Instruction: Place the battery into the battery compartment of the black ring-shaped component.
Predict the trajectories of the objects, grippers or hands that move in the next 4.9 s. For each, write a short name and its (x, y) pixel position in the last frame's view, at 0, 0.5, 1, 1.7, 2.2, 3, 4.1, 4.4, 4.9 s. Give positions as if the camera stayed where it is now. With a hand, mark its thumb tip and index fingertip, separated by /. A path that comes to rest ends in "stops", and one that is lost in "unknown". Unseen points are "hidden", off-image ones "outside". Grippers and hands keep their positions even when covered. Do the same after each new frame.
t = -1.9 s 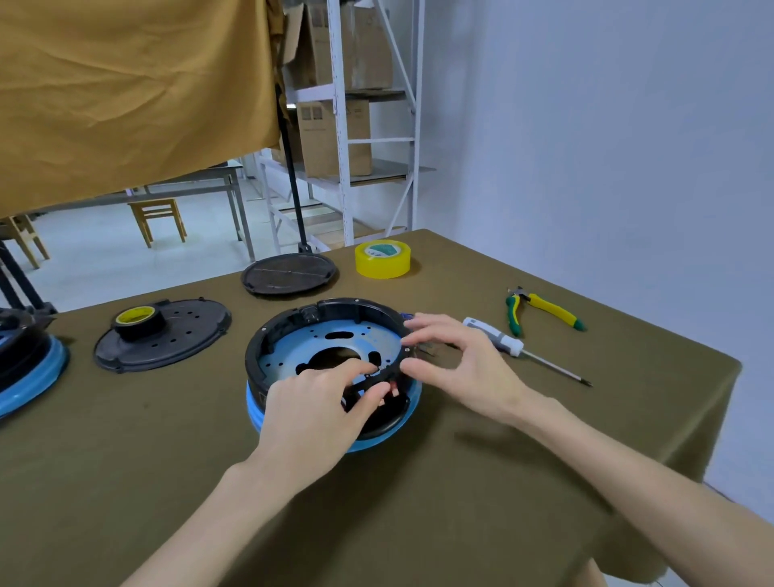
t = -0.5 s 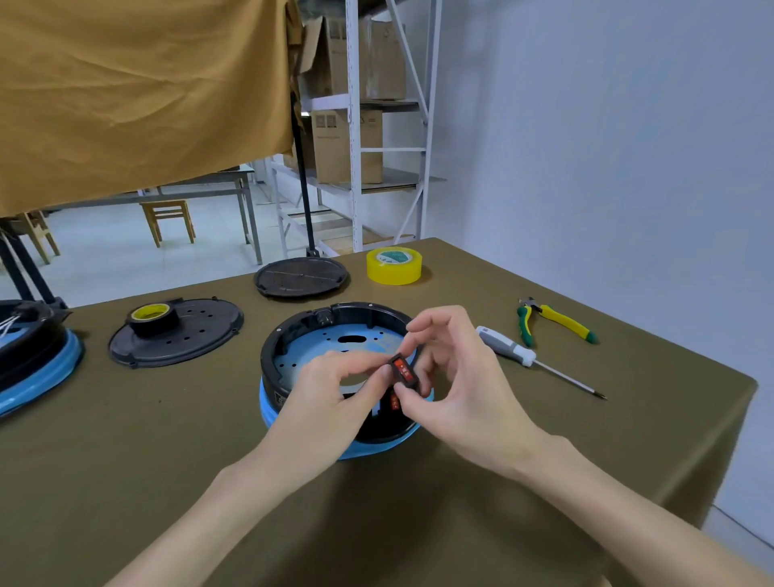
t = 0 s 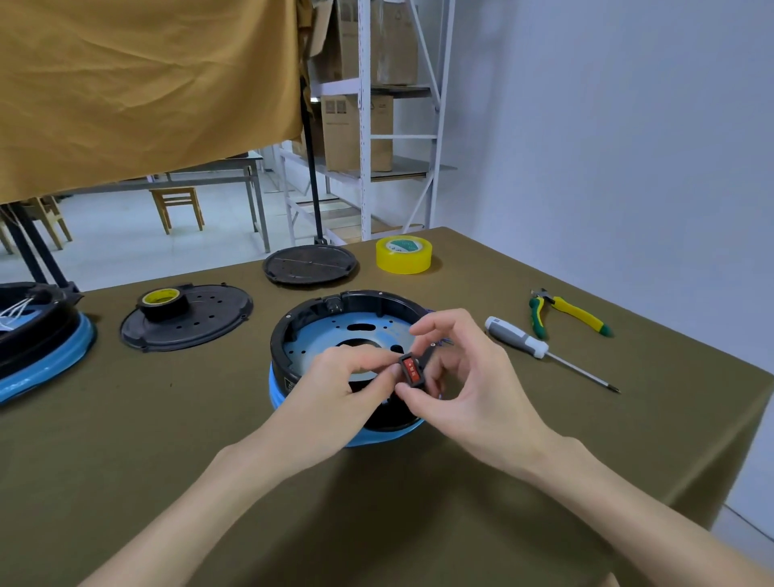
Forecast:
small black and red switch-like battery: (411, 370) (405, 371) (405, 386) (396, 389) (384, 390) (382, 391) hidden hidden (385, 396)
left hand: (401, 364)/(429, 367) (406, 390)/(394, 392) (405, 408)/(391, 384) (384, 399)/(382, 372) (378, 398)/(382, 382) (392, 407)/(385, 382) (395, 405)/(381, 381) (395, 407)/(380, 387) (396, 408)/(377, 388)
right hand: (401, 386)/(413, 332) (414, 380)/(411, 336) (397, 399)/(402, 383) (395, 397)/(409, 392) (386, 392)/(396, 391) (385, 387)/(394, 390) (385, 390)/(397, 394) (381, 390)/(391, 393) (394, 390)/(393, 393)

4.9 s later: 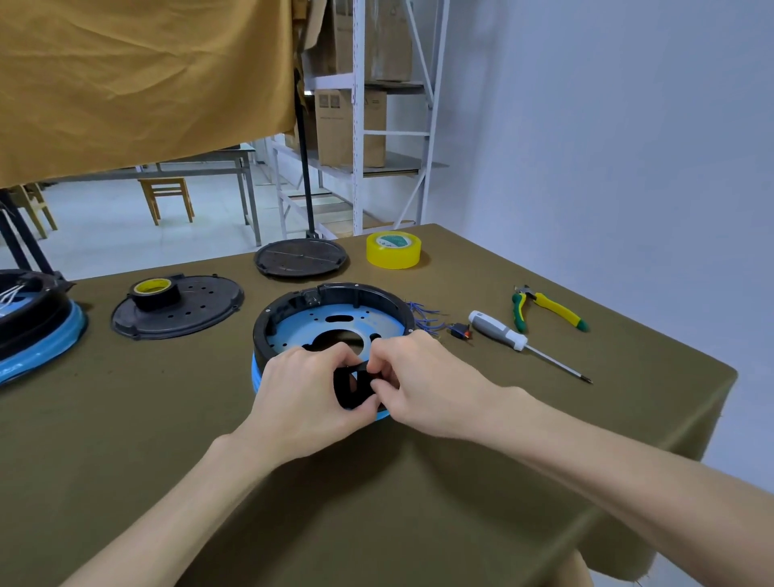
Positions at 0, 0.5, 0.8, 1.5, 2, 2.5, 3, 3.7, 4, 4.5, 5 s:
small black and red switch-like battery: (370, 381) (373, 383) (375, 383) (375, 380) (377, 381) (376, 377) (375, 377) (372, 381) (370, 384) (369, 380) (385, 372)
left hand: (380, 393)/(363, 375) (379, 394)/(364, 370) (380, 392)/(366, 371) (382, 388)/(375, 353) (380, 385)/(378, 361) (380, 388)/(370, 362) (376, 387)/(369, 359) (363, 382)/(369, 353) (370, 374)/(368, 351) (377, 359)/(366, 339) (387, 359)/(365, 355)
right hand: (379, 376)/(378, 379) (387, 364)/(375, 377) (387, 365)/(375, 373) (378, 367)/(372, 353) (371, 368)/(366, 353) (383, 387)/(370, 357) (375, 394)/(368, 358) (376, 372)/(369, 361) (384, 374)/(377, 360) (381, 364)/(373, 357) (465, 326)/(466, 328)

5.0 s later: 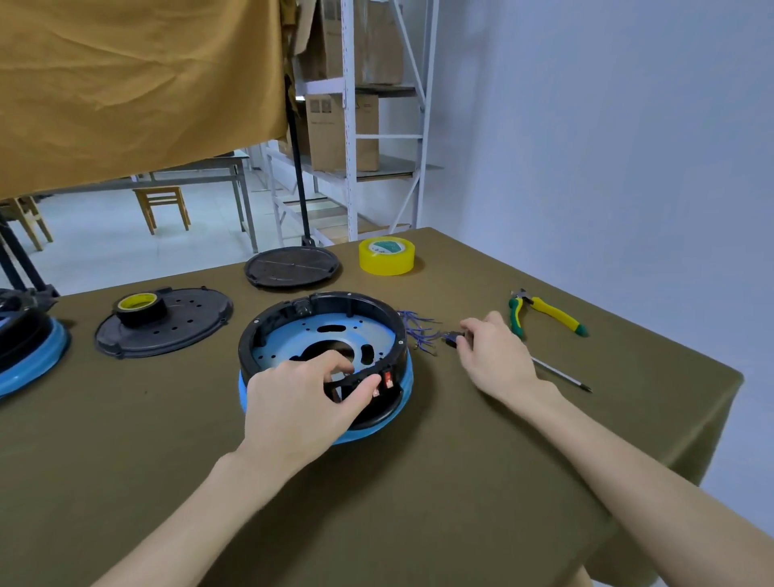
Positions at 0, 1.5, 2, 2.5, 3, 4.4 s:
black ring-shaped housing with blue base: (325, 366) (338, 373) stops
small black and red switch-like battery: (455, 340) (383, 396) (384, 398) (391, 408) (389, 399) (403, 426)
left hand: (376, 375)/(354, 370) (364, 406)/(371, 378) (363, 401)/(378, 389) (373, 409)/(373, 396) (377, 407)/(366, 397) (367, 404)/(353, 401)
right hand: (460, 335)/(461, 336) (374, 409)/(382, 392) (381, 415)/(373, 372) (395, 418)/(393, 365) (394, 410)/(394, 361) (418, 433)/(410, 416)

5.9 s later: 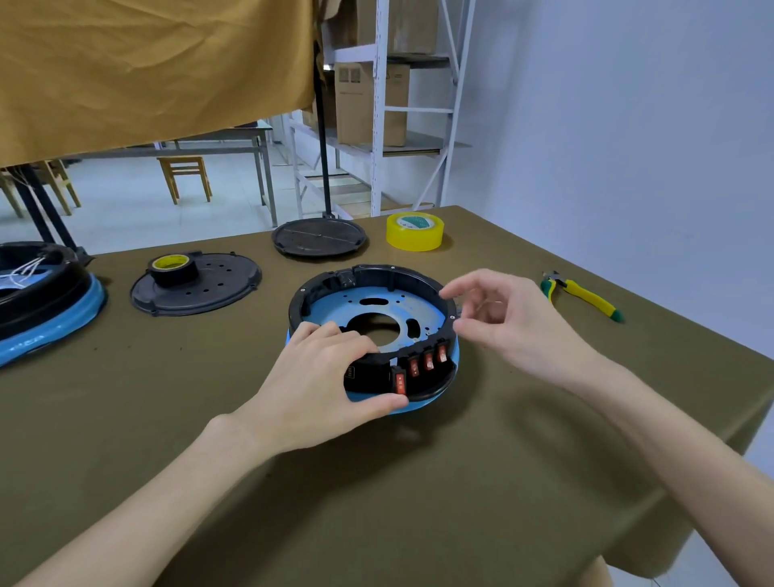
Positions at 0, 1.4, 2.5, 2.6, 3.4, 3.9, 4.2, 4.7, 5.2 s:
small black and red switch-like battery: (399, 381) (435, 337) (418, 375) (415, 376) (405, 372) stops
left hand: (408, 394)/(381, 365) (397, 378)/(382, 363) (404, 392)/(392, 365) (402, 391)/(391, 365) (412, 380)/(391, 369) (411, 379)/(377, 379) stops
right hand: (456, 326)/(442, 301) (437, 348)/(453, 344) (410, 383)/(426, 377) (407, 383)/(422, 377) (406, 374)/(401, 368) (405, 367)/(405, 365) (404, 364)/(403, 363) (406, 356)/(401, 355) (407, 355)/(406, 353)

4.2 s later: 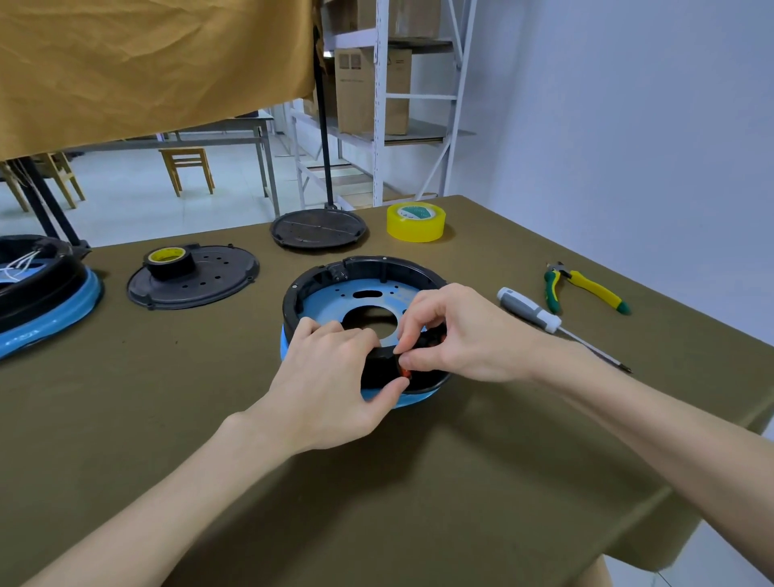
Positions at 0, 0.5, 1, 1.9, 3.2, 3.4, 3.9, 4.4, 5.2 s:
left hand: (408, 373)/(370, 373) (405, 369)/(367, 372) (406, 369)/(367, 371) (406, 370)/(369, 370) (404, 375)/(370, 368) (402, 365)/(375, 365) (395, 363)/(368, 369) (399, 367)/(380, 339) (396, 343)/(371, 342)
right hand: (401, 359)/(399, 358) (403, 350)/(397, 349) (404, 349)/(403, 347) (412, 371)/(400, 345) (411, 376)/(404, 350) (421, 374)/(406, 354) (415, 359)/(408, 358) (406, 349)/(391, 336) (408, 343)/(415, 318)

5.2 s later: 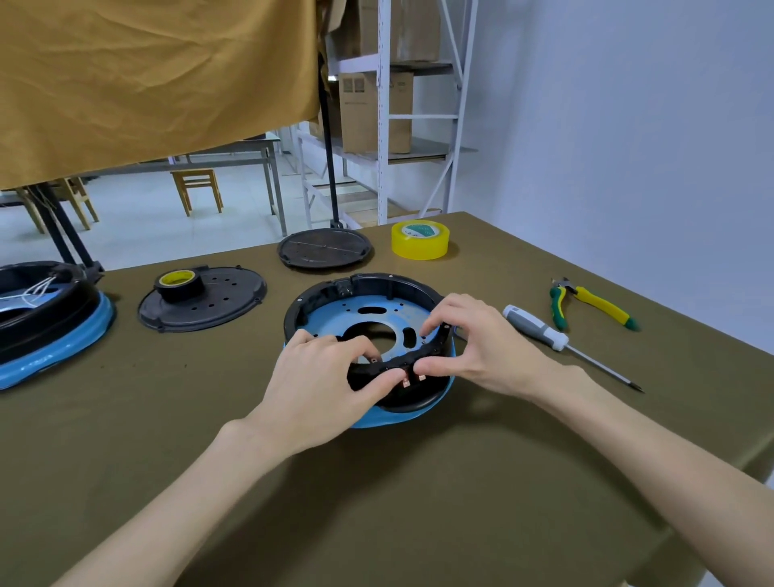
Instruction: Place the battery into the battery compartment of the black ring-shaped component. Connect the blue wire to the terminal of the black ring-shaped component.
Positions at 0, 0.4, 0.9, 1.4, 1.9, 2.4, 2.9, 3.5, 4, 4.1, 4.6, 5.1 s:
black ring-shaped housing with blue base: (369, 347) (368, 348) (369, 349) (371, 355) (367, 360) (363, 359) (367, 363) stops
small black and red switch-like battery: hidden hidden hidden (398, 394) (394, 395) (390, 396) (383, 404) stops
blue wire with brass terminals: (471, 313) (471, 313) (471, 313) (471, 313) (471, 313) (471, 313) (458, 274) (401, 254) (384, 275) (377, 276) (350, 263) (310, 271)
left hand: (401, 365)/(377, 364) (402, 362)/(375, 366) (403, 366)/(371, 372) (406, 371)/(380, 363) (401, 379)/(369, 373) (398, 380)/(369, 378) (392, 358)/(375, 379) (335, 323)/(321, 281) (327, 291)/(334, 280) (328, 289)/(329, 279) (334, 286)/(328, 292) (353, 317)/(348, 312)
right hand: (414, 365)/(419, 339) (417, 363)/(424, 348) (405, 372)/(433, 354) (409, 382)/(436, 364) (449, 335)/(458, 323) (496, 317)/(498, 324) (509, 268)/(503, 272) (474, 282)/(465, 290) (459, 302)/(452, 313) (456, 302)/(451, 308) (374, 279)/(371, 282) (417, 305)/(441, 270)

